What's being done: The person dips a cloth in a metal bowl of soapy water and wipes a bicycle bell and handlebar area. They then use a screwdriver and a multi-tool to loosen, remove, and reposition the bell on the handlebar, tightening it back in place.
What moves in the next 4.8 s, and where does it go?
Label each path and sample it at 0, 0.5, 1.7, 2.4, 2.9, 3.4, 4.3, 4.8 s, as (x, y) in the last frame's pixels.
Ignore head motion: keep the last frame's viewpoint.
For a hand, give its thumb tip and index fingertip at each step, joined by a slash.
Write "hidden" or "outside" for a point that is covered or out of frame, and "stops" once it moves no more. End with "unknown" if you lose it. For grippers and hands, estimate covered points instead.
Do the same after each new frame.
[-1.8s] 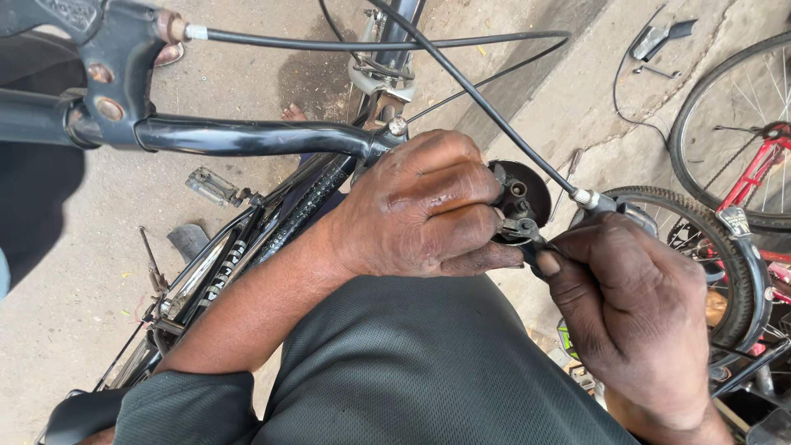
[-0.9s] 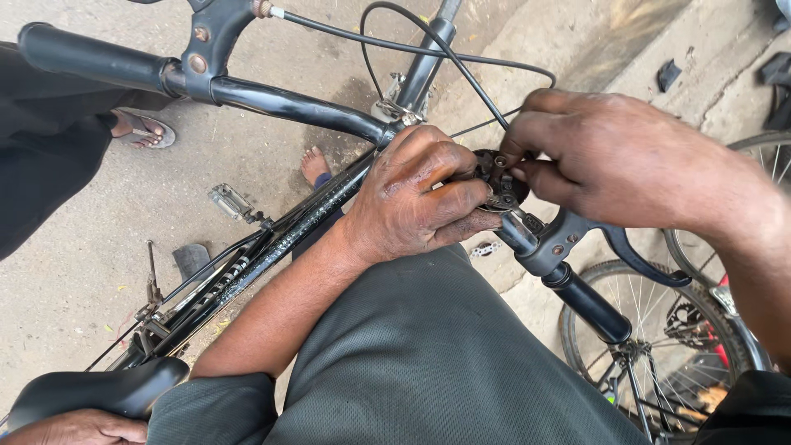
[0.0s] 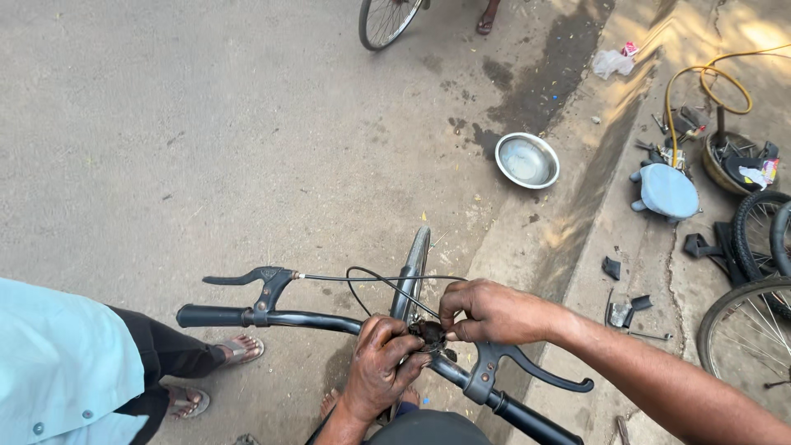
black bicycle: (389, 331) (394, 331) (375, 333) (376, 340) (372, 340) (375, 338) (393, 368) (412, 402)
dark bell base with mechanism: (428, 334) (428, 333) (443, 338) (448, 352) (445, 352) (441, 353) (430, 374) (434, 416)
left hand: (431, 361)/(418, 342) (430, 359)/(415, 341) (454, 373)/(438, 352) (468, 393)/(448, 366) (461, 390)/(445, 365) (450, 386)/(442, 366) (446, 418)/(423, 382) outside/(424, 411)
right hand: (453, 340)/(452, 328) (447, 339)/(441, 327) (472, 349)/(464, 338) (484, 369)/(463, 356) (487, 321)/(492, 315) (530, 402)/(529, 352) outside/(496, 401) outside/(569, 438)

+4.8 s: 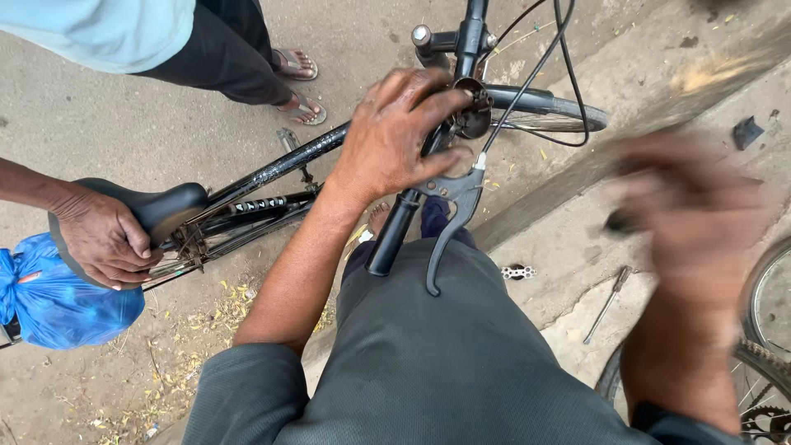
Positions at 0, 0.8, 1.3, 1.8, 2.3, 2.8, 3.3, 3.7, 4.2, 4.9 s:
black bicycle: (451, 80) (448, 73) (448, 73) (453, 67) (460, 67) (459, 65) (458, 68) (462, 67) (472, 35) (461, 49)
dark bell base with mechanism: (470, 108) (471, 108) (472, 107) (473, 105) (476, 105) (476, 104) (474, 108) (479, 96) (483, 69) (476, 78)
green-handled screwdriver: (624, 220) (606, 145) (611, 141) (601, 117) (604, 107) (585, 106) (592, 114) (581, 88) (592, 45) (572, 85)
left hand: (463, 159)/(461, 94) (482, 136)/(448, 77) (483, 137)/(449, 75) (496, 135)/(451, 73) (497, 131)/(456, 71) (490, 128)/(455, 69) (494, 133)/(456, 73) (496, 125)/(456, 68) (502, 99)/(459, 62) (499, 104)/(456, 59)
right hand: (625, 180)/(623, 169) outside/(750, 102) outside/(724, 110) (621, 166)/(630, 92) (629, 123)/(629, 72) (610, 113)/(584, 60) (605, 123)/(603, 92) (621, 105)/(625, 81) (597, 57)/(594, 18) (602, 107)/(611, 48)

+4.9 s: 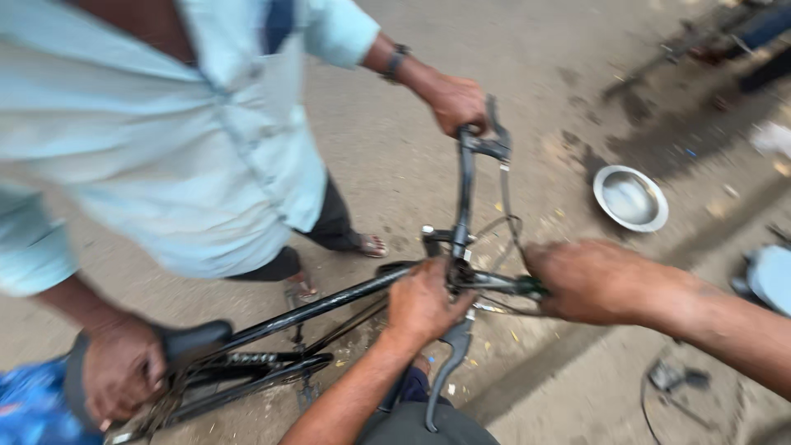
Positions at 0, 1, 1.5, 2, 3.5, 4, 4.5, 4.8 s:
black bicycle: (445, 253) (441, 263) stops
green-handled screwdriver: (524, 286) (548, 300) (549, 316) (563, 386) hidden outside stops
flat multi-hole wrench: outside outside outside outside outside outside outside (593, 356)
chrome bell dome: hidden hidden hidden hidden outside outside outside (569, 365)
left hand: (476, 294)/(446, 262) (479, 311)/(448, 267) (467, 312)/(441, 276) (441, 327)/(441, 320) unknown
right hand: (543, 303)/(541, 269) (570, 315)/(557, 288) (573, 334)/(567, 306) (579, 407)/(571, 384) outside outside (549, 439)/outside (574, 357)/(582, 354)

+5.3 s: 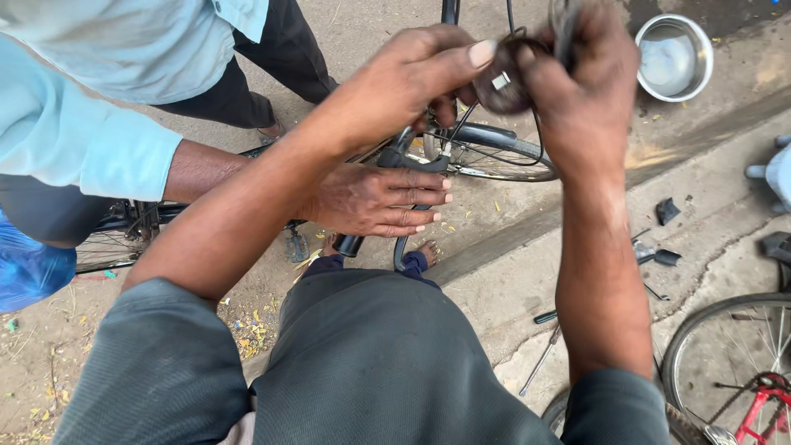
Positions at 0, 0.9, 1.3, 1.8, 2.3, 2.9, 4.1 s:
flat multi-hole wrench: (564, 31) (438, 78) (593, 129) (559, 146) (488, 93) (461, 105) (480, 55)
chrome bell dome: (507, 79) (430, 93) (438, 86) (446, 106) (441, 109) (443, 101) (461, 77)
left hand: (472, 50)/(478, 66) (414, 76)/(439, 81) (434, 117)/(441, 58) (438, 135)/(450, 74) (436, 142)/(444, 78) (447, 134)/(441, 58) (457, 117)/(455, 24)
right hand: (532, 52)/(544, 45) (452, 106)/(460, 88) (557, 128)/(560, 120) (525, 143)/(529, 129) (457, 113)/(468, 104) (465, 118)/(472, 97) (472, 67)/(497, 72)

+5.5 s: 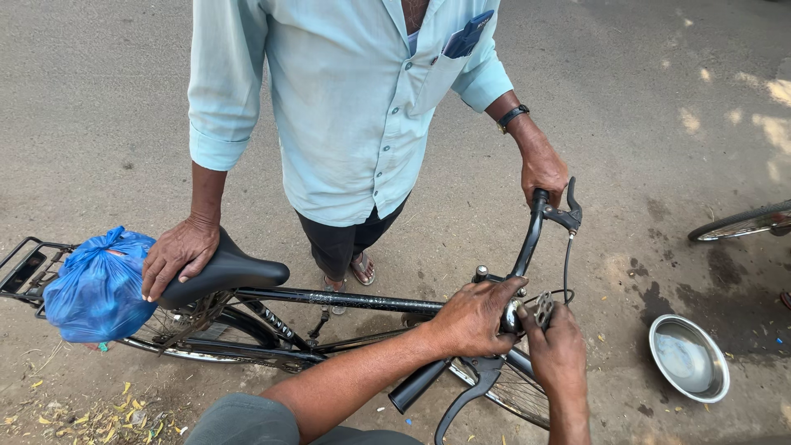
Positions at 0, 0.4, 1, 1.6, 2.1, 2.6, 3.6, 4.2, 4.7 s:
flat multi-hole wrench: (543, 310) (533, 306) (594, 342) (492, 316) (491, 318) (498, 312) (513, 294) (514, 336) (516, 376)
chrome bell dome: (515, 315) (514, 316) (505, 326) (488, 328) (489, 329) (494, 328) hidden (508, 314) (510, 313)
left hand: (507, 342)/(520, 278) (507, 343)/(520, 279) (507, 355)/(508, 291) (489, 349)/(484, 316) (492, 351)/(493, 305) (506, 360)/(485, 307) (505, 343)/(501, 304) (509, 341)/(511, 292) (508, 340)/(512, 291)
right hand: (522, 308)/(538, 324) (523, 308)/(540, 323) (575, 358)/(588, 333) (502, 336)/(507, 302) (493, 342)/(498, 302) (491, 353)/(519, 309) (498, 299)/(510, 275) (521, 324)/(534, 313) (525, 319)/(525, 329)

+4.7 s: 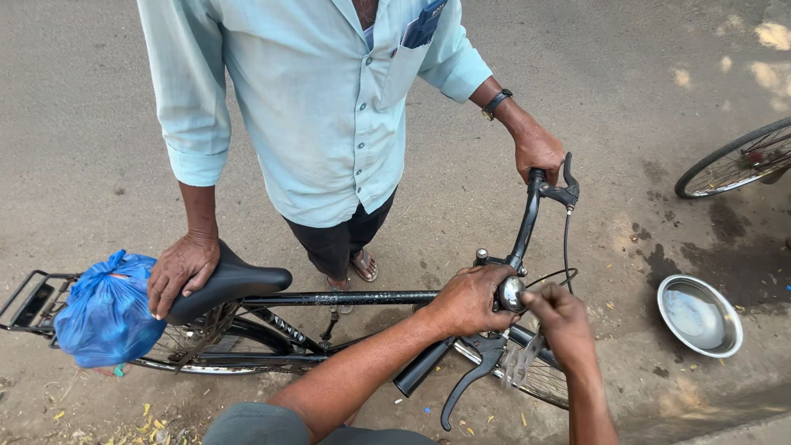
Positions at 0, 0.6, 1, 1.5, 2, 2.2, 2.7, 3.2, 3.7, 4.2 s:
flat multi-hole wrench: (525, 355) (517, 362) (527, 328) (511, 325) (494, 322) (498, 304) (528, 302) (510, 289) (516, 284) (508, 287)
chrome bell dome: (512, 293) (513, 295) (512, 295) (496, 303) (501, 305) (499, 314) (502, 304) (505, 304) (504, 300) (500, 305)
left hand: (513, 320)/(512, 271) (512, 320)/(518, 261) (516, 323)/(518, 264) (490, 332)/(498, 275) (499, 340)/(501, 283) (501, 340)/(497, 282) (502, 335)/(502, 281) (505, 330)/(494, 287) (505, 329)/(500, 277) (502, 331)/(496, 283)
right hand: (529, 297)/(529, 307) (522, 286)/(535, 297) (534, 277)/(547, 295) unknown

